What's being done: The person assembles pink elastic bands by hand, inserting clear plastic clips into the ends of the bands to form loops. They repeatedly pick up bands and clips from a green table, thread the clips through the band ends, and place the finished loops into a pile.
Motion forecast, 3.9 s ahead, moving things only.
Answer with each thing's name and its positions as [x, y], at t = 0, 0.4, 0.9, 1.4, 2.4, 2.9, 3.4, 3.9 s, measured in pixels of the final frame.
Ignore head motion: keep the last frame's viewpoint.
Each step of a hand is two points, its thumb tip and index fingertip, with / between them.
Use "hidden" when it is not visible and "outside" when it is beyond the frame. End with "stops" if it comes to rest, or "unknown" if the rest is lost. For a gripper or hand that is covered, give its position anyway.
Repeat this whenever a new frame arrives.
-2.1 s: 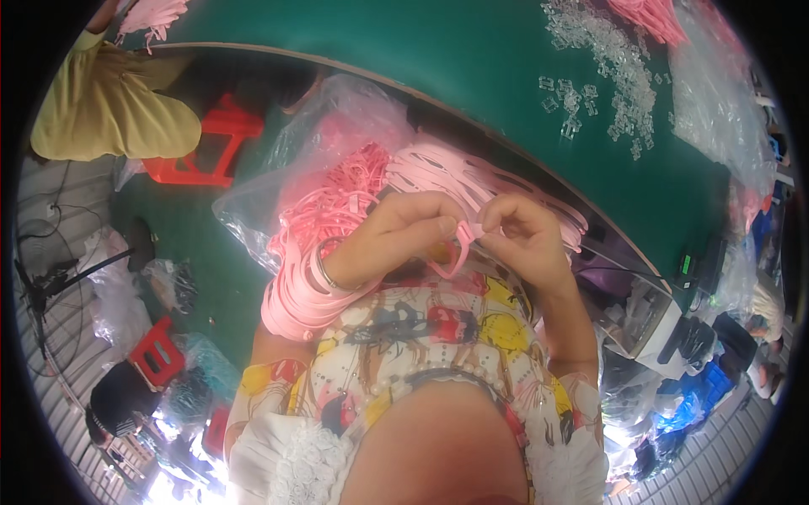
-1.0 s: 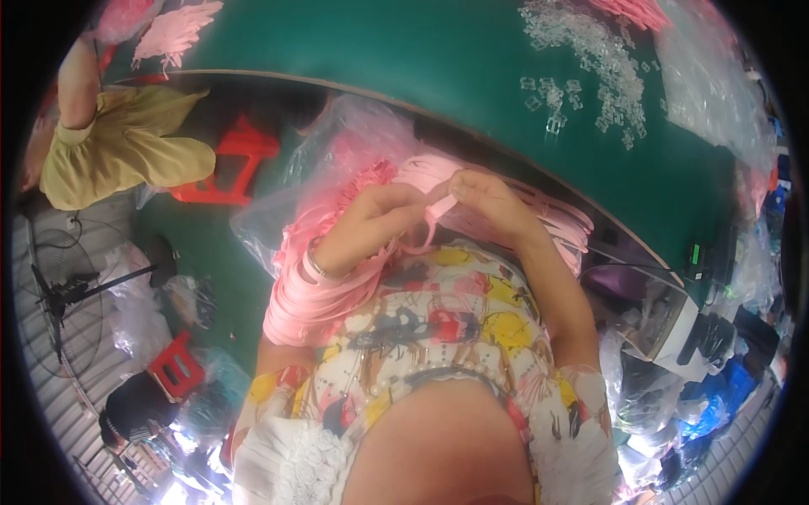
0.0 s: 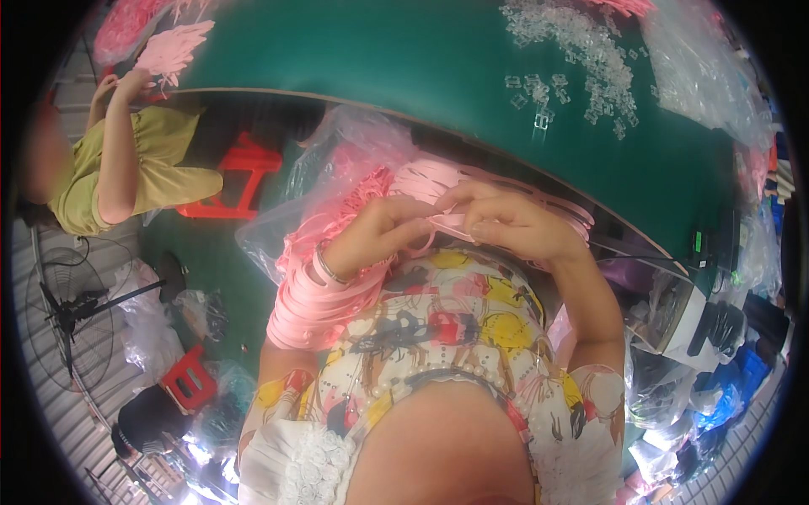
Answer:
pink elastic band: [446, 223] [444, 227] [428, 221] [470, 241] [457, 236] [462, 246] [456, 255] [466, 247]
left hand: [428, 225]/[436, 224] [420, 232]/[424, 239] [388, 231]/[393, 235] [445, 255]/[444, 258] [446, 240]/[446, 243] [439, 250]/[442, 254] [436, 252]/[443, 259] [452, 242]/[454, 241]
right hand: [473, 233]/[466, 240] [465, 213]/[459, 224] [460, 211]/[448, 203] [493, 224]/[487, 212] [464, 226]/[463, 218] [468, 239]/[463, 241] [471, 252]/[467, 245] [474, 242]/[470, 238]

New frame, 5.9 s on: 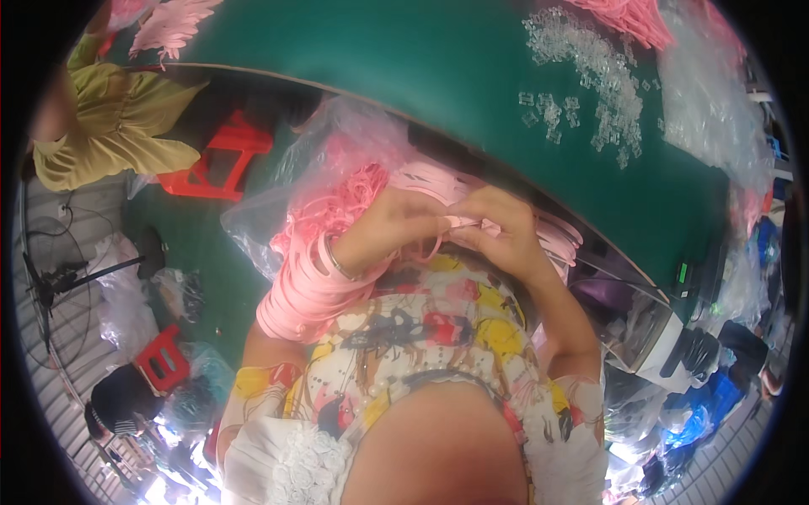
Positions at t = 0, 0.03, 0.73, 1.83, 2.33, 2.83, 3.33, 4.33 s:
pink elastic band: [458, 223] [458, 223] [459, 216] [468, 239] [467, 232] [458, 184] [567, 207] [504, 233]
bundle of pink elastic loops: [303, 288] [303, 287] [320, 287] [321, 275] [322, 276] [308, 302] [318, 281] [325, 296]
left hand: [445, 225]/[453, 227] [444, 226]/[452, 228] [451, 224]/[450, 212] [456, 252]/[458, 254] [456, 238]/[458, 229] [383, 184]/[400, 188] [390, 170]/[403, 153] [459, 197]/[468, 220]
right hand: [459, 230]/[454, 208] [459, 230]/[454, 208] [471, 219]/[469, 210] [473, 238]/[465, 228] [468, 230]/[466, 218] [518, 168]/[506, 171] [651, 225]/[625, 212] [517, 283]/[551, 218]

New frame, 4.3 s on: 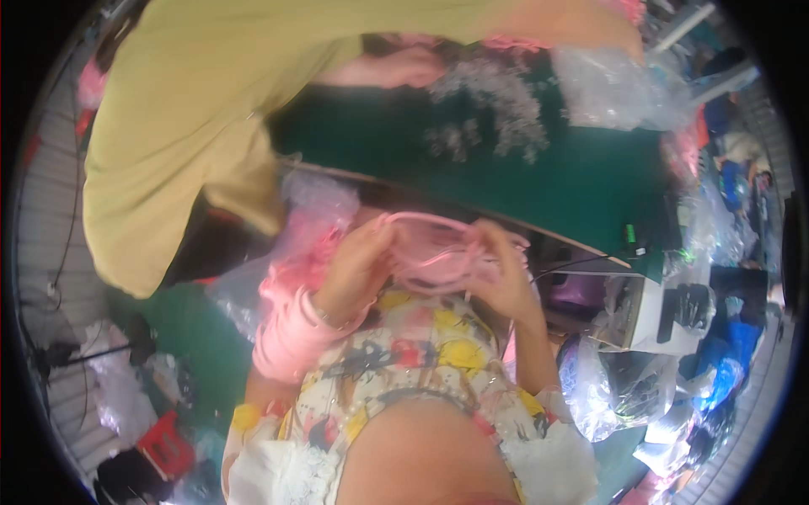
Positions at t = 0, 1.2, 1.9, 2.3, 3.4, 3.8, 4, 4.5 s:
pink elastic band: [432, 246] [444, 267] [452, 252] [473, 257] [463, 270] [459, 269] stops
bundle of pink elastic loops: [291, 322] [299, 320] [295, 315] [298, 304] [311, 288] [310, 285] [308, 282] [325, 258]
left hand: [383, 223]/[397, 241] [437, 254]/[445, 226] [411, 228]/[423, 237] [445, 253]/[440, 272] [445, 248]/[440, 259] [436, 246]/[433, 257] [436, 242]/[433, 254] [434, 157]/[428, 145]
right hand: [461, 290]/[475, 226] [444, 301]/[447, 238] [456, 281]/[465, 244] [486, 281]/[490, 252] [485, 282]/[489, 285] [482, 283]/[484, 284] [481, 283]/[483, 283] [472, 268]/[474, 268]

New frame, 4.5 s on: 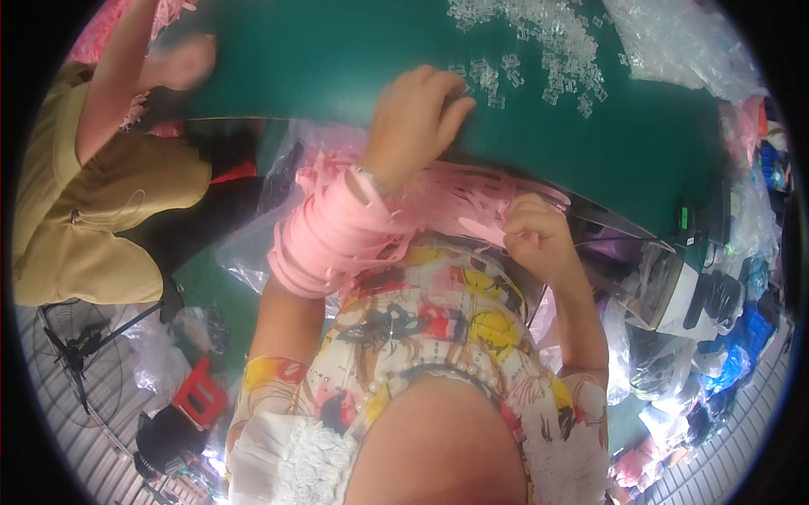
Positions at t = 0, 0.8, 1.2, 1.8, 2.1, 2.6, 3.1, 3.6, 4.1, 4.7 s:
pink elastic band: [490, 232] [495, 242] [494, 253] [491, 266] [498, 246] [492, 257] [495, 255] [489, 239] [477, 241] [467, 253]
bundle of pink elastic loops: [335, 230] [335, 267] [331, 271] [338, 273] [336, 273] [332, 276] [328, 280] [329, 279] [321, 282] [317, 287]
clear plastic clip: [464, 90] [508, 222] [512, 239] [511, 257] [509, 250] [496, 254] [487, 254] [486, 238] [475, 241] [471, 255]
left hand: [466, 102]/[457, 87] [499, 225]/[507, 213] [493, 239]/[503, 232] [488, 255]/[505, 250] [493, 249]/[504, 234] [486, 261]/[488, 266] [480, 256]/[483, 263] [477, 241]/[478, 237] [467, 239]/[466, 254] [459, 256]/[466, 245]
right hand: [508, 240]/[511, 240] [513, 246]/[515, 243] [518, 249]/[521, 248] [516, 254]/[515, 258] [513, 249]/[513, 255] [503, 253]/[502, 254] [493, 263]/[498, 254] [486, 248]/[494, 237] [485, 244]/[487, 238] [480, 256]/[474, 244]

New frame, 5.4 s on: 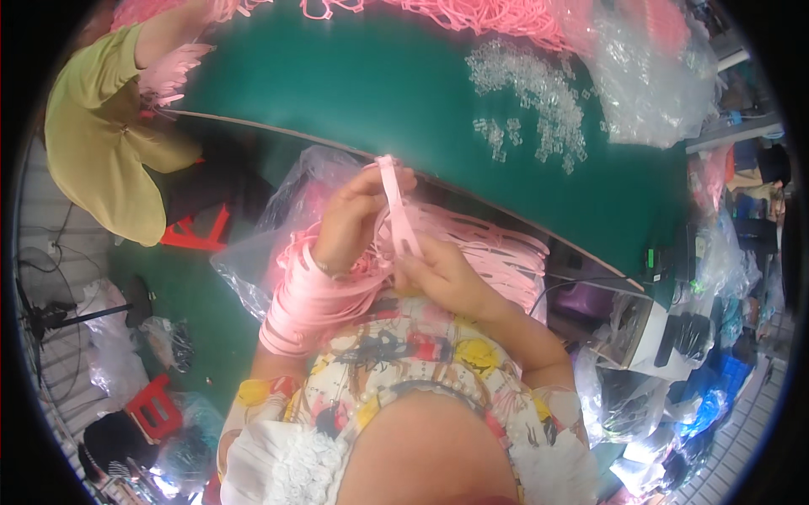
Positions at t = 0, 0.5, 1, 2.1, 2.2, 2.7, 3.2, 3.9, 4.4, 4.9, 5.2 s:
pink elastic band: [397, 212] [316, 221] hidden hidden hidden hidden hidden hidden hidden hidden hidden
bundle of pink elastic loops: [310, 297] [322, 270] [277, 255] [317, 278] [319, 277] [339, 250] [339, 245] hidden hidden hidden hidden
left hand: [389, 198]/[406, 173] [473, 252]/[493, 242] [336, 124]/[349, 116] [348, 256]/[351, 256] [352, 250]/[353, 250] [352, 224]/[350, 222] [362, 222]/[355, 218] [353, 232]/[353, 228] [290, 84]/[287, 71] outside outside
right hand: [400, 261]/[390, 260] [317, 240]/[330, 228] [366, 216]/[362, 184] [364, 196]/[365, 191] [370, 187]/[369, 184] [386, 190]/[385, 189] [383, 190]/[383, 189] [377, 191]/[378, 192] [351, 209]/[343, 202] [492, 62]/[509, 47] [485, 33]/[504, 42]

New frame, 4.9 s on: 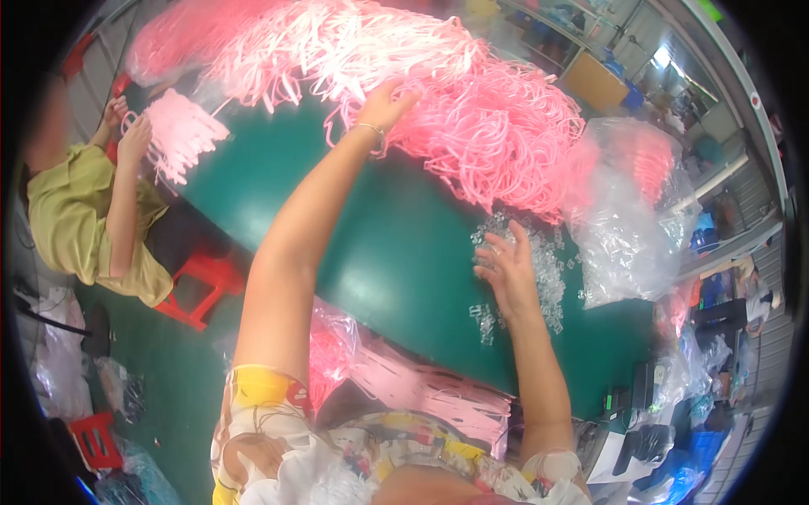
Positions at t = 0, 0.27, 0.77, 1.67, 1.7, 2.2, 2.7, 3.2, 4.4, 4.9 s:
tangled bunch of pink bands: [480, 154] [480, 154] [479, 152] [454, 204] [454, 203] [447, 212] stops
loose pink elastic bands: [341, 124] [341, 124] [341, 124] [341, 124] [341, 124] [332, 169] [347, 222] [359, 246] [372, 268] [372, 268]
left hand: [423, 94]/[405, 79] [450, 98]/[431, 85] [429, 129]/[430, 114] [401, 162]/[384, 130] [392, 150]/[376, 121] [364, 136]/[358, 126] [352, 166]/[352, 167] [338, 184]/[344, 182] [415, 431]/[432, 411] [440, 441]/[436, 438]
right hand: [493, 248]/[509, 223] [491, 210]/[502, 208] [474, 194]/[480, 193] [499, 255]/[493, 243] [503, 254]/[496, 243] [527, 285]/[527, 269] [480, 315]/[516, 276] [381, 309]/[385, 296] [422, 433]/[421, 426] [500, 387]/[510, 379]

